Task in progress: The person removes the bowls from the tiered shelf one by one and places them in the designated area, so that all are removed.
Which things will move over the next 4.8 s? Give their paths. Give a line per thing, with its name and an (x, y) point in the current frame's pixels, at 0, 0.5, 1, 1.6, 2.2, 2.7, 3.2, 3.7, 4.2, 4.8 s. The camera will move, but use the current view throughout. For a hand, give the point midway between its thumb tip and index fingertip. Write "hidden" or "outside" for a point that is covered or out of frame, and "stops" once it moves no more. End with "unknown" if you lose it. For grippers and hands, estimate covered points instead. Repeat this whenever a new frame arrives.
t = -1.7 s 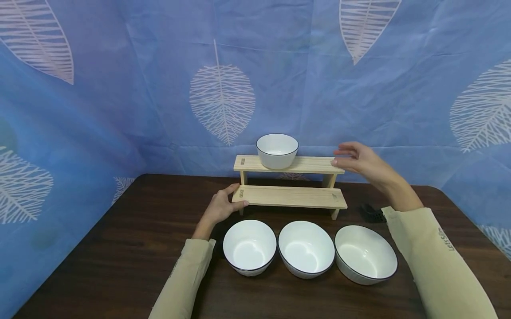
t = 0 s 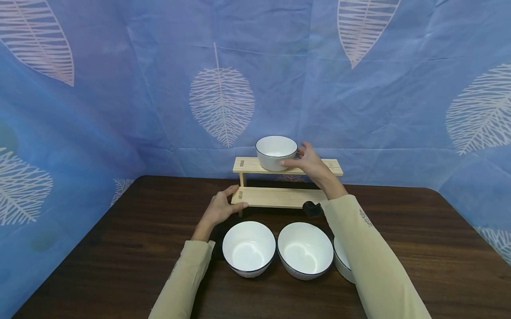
white bowl with dark rim: (276, 152) (276, 153) (276, 152) (280, 153) (299, 145) (312, 150) (328, 153) (345, 156) (357, 162) (367, 173)
right hand: (299, 150) (295, 149) (290, 149) (291, 150) (311, 141) (325, 146) (340, 148) (358, 151) (370, 159) (381, 169)

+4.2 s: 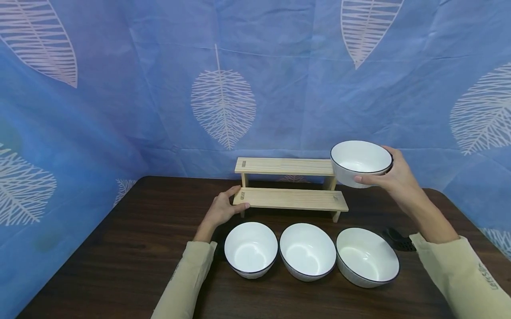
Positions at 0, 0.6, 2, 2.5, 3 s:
white bowl with dark rim: (361, 163) (372, 174) (396, 203) (403, 211) (407, 221)
right hand: (374, 160) (386, 170) (412, 199) (411, 208) (420, 217)

